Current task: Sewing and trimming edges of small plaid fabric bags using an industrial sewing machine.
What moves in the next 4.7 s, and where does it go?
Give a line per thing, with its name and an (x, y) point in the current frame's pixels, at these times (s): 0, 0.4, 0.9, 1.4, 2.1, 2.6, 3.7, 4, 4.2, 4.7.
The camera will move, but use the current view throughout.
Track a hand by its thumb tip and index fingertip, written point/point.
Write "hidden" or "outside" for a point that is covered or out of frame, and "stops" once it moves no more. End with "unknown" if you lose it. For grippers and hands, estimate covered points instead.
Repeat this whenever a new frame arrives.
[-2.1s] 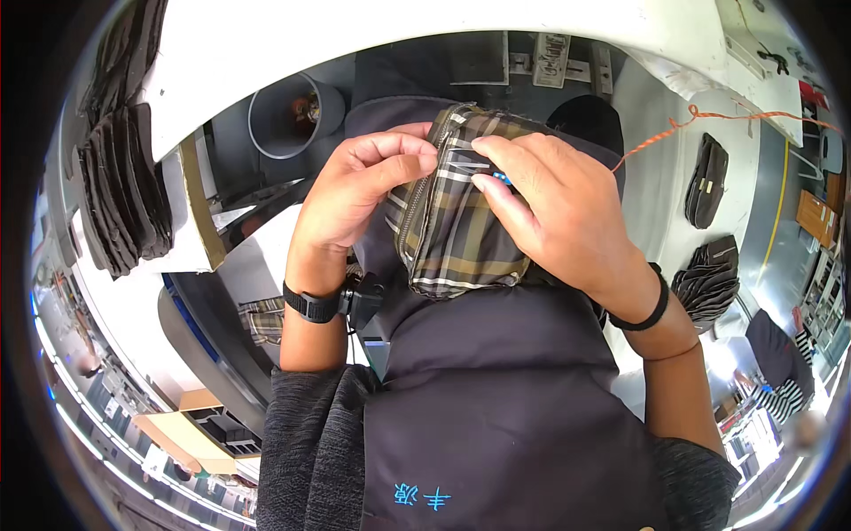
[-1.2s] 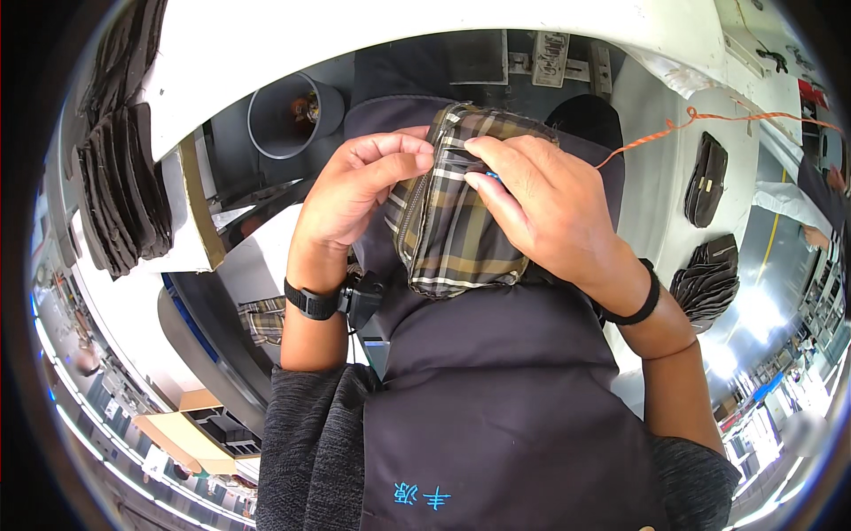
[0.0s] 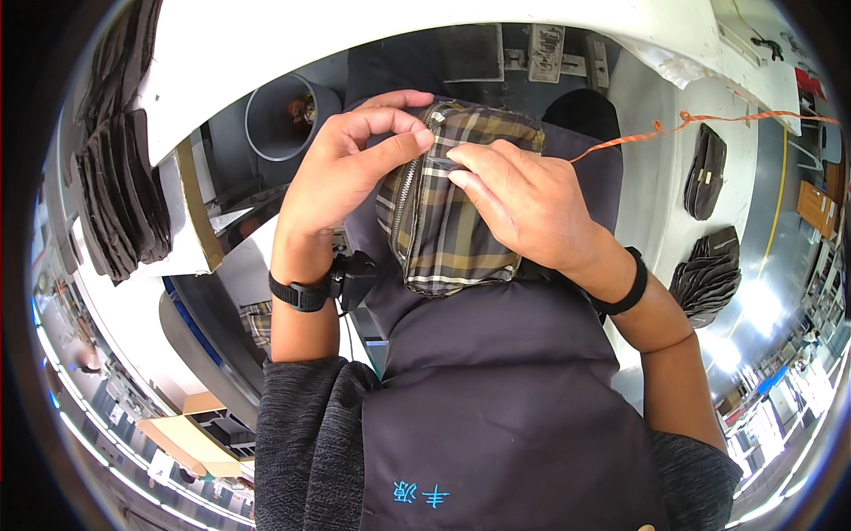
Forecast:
blue-handled thread snips: (465, 166) (482, 159) (478, 157) (470, 150) (465, 148) (462, 147) (491, 130) (494, 137) (490, 137) (496, 142)
left hand: (423, 141)/(430, 142) (408, 140)/(422, 142) (409, 141)/(423, 143) (411, 140)/(425, 143) (411, 140)/(423, 143) (419, 136)/(430, 141) (432, 127)/(425, 116) (422, 133)/(419, 142) stops
right hand: (463, 183)/(464, 158) (470, 163)/(469, 131) (470, 163)/(467, 131) (475, 161)/(472, 130) (471, 164)/(466, 132) (473, 160)/(469, 139) (473, 136)/(479, 112) (462, 146)/(466, 124) (458, 148)/(463, 126) (459, 147)/(465, 105)

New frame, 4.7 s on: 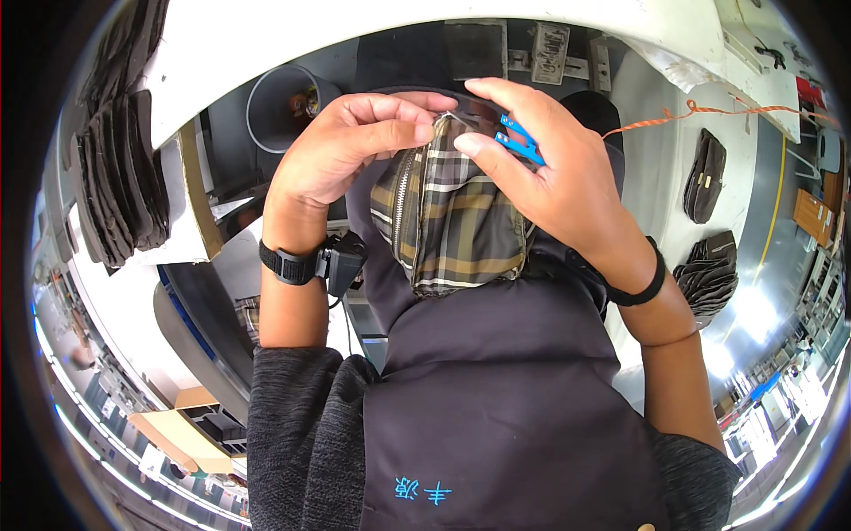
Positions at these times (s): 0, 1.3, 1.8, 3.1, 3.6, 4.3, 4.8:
blue-handled thread snips: (509, 134) (493, 146) (484, 142) (478, 141) (474, 139) (494, 143) (506, 152)
left hand: (420, 128)/(434, 130) (427, 126)/(448, 116) (428, 123)/(449, 113) (429, 129)/(446, 121) (426, 129)/(451, 121) (430, 129)/(452, 126) (420, 128)/(445, 127)
right hand: (473, 137)/(480, 96) (491, 156)/(486, 114) (496, 154)/(482, 114) (499, 156)/(480, 120) (487, 154)/(479, 125) (483, 159)/(482, 123) (488, 152)/(489, 110)

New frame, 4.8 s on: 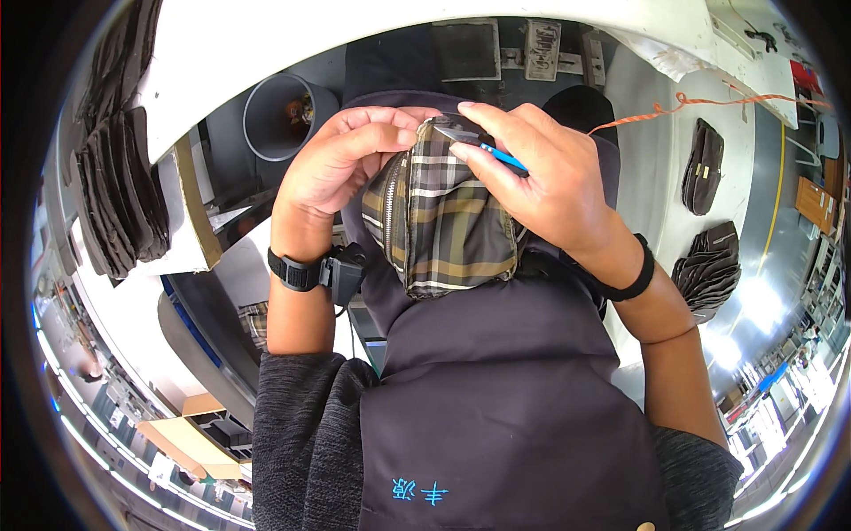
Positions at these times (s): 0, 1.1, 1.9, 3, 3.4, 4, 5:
blue-handled thread snips: (491, 151) (488, 149) (470, 139) (512, 129) (477, 161) (472, 156) (460, 141)
left hand: (405, 132)/(431, 129) (407, 131)/(426, 136) (411, 132)/(442, 126) (414, 125)/(423, 124) (398, 119)/(416, 116) stops
right hand: (474, 152)/(471, 110) (474, 149)/(470, 111) (468, 150)/(463, 114) (479, 137)/(490, 108) (463, 168)/(467, 119) (459, 164)/(459, 118) (453, 158)/(452, 114)

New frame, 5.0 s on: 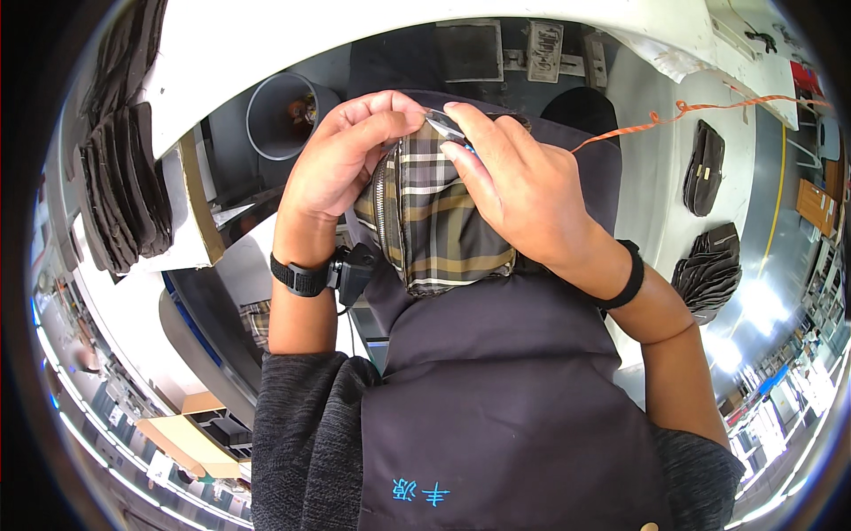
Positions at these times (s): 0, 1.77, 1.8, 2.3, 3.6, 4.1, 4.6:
blue-handled thread snips: (463, 139) (488, 156) (488, 156) (486, 156) stops
left hand: (405, 116)/(419, 120) (407, 131)/(423, 122) (407, 131)/(423, 122) (414, 133)/(427, 123) (404, 124)/(418, 118) stops

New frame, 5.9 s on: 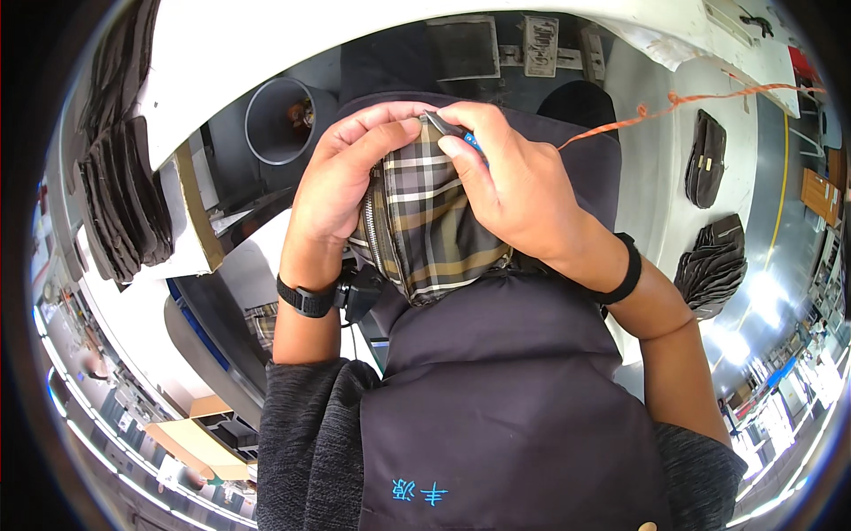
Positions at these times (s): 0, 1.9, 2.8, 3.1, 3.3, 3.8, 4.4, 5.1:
small plaid zippered fabric bag: (431, 211) (435, 207) (437, 207) (435, 212) (431, 215) (447, 205) (476, 215) (443, 181)
blue-handled thread snips: (464, 137) (493, 141) (507, 127) (522, 106) (505, 130) (561, 98) outside hidden
left hand: (407, 121)/(429, 112) (420, 139)/(431, 116) (408, 112)/(444, 115) (398, 114)/(438, 106) (382, 113)/(429, 118) (380, 180)/(416, 139) (459, 172)/(477, 139) (419, 142)/(447, 125)
right hand: (448, 149)/(450, 114) (472, 154)/(482, 120) (480, 133)/(494, 89) (487, 109)/(492, 82) (467, 144)/(487, 151) (508, 96)/(490, 68) (525, 45)/(464, 55) (451, 32)/(437, 85)

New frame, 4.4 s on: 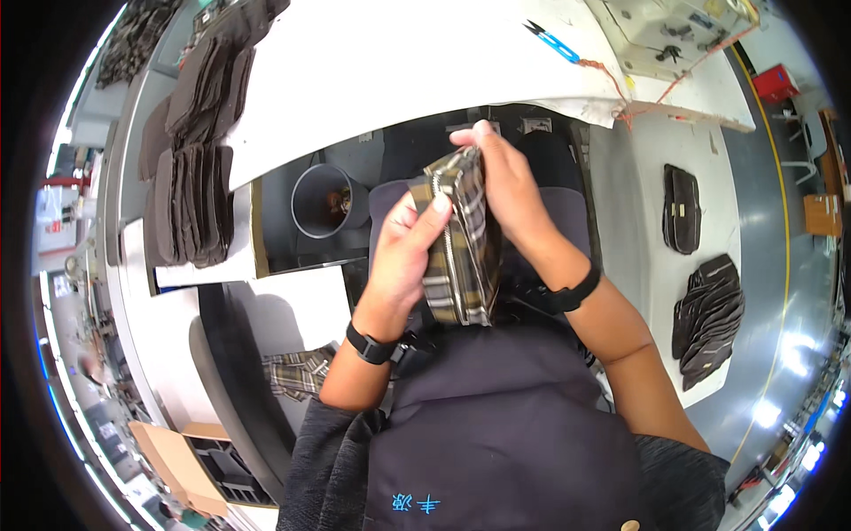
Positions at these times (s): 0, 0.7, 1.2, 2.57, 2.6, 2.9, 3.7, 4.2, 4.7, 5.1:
small plaid zippered fabric bag: (459, 239) (442, 230) (450, 236) (461, 212) (461, 211) (458, 207) (449, 192) (462, 206) (458, 192) (460, 188)
left hand: (442, 198)/(455, 184) (425, 193)/(444, 187) (434, 198)/(449, 199) (453, 220)/(464, 209) (452, 218)/(464, 207) (435, 178)/(457, 178) (410, 181)/(438, 185) (454, 204)/(464, 199) (458, 188)/(468, 183) (471, 197)/(478, 194)
right hand: (483, 128)/(454, 141) (450, 129)/(443, 169) (444, 137)/(446, 180) (493, 204)/(499, 203) (490, 204)/(496, 203) (476, 193)/(472, 177) (471, 193)/(478, 202) (477, 193)/(486, 218) (487, 193)/(487, 179) (494, 195)/(496, 185)

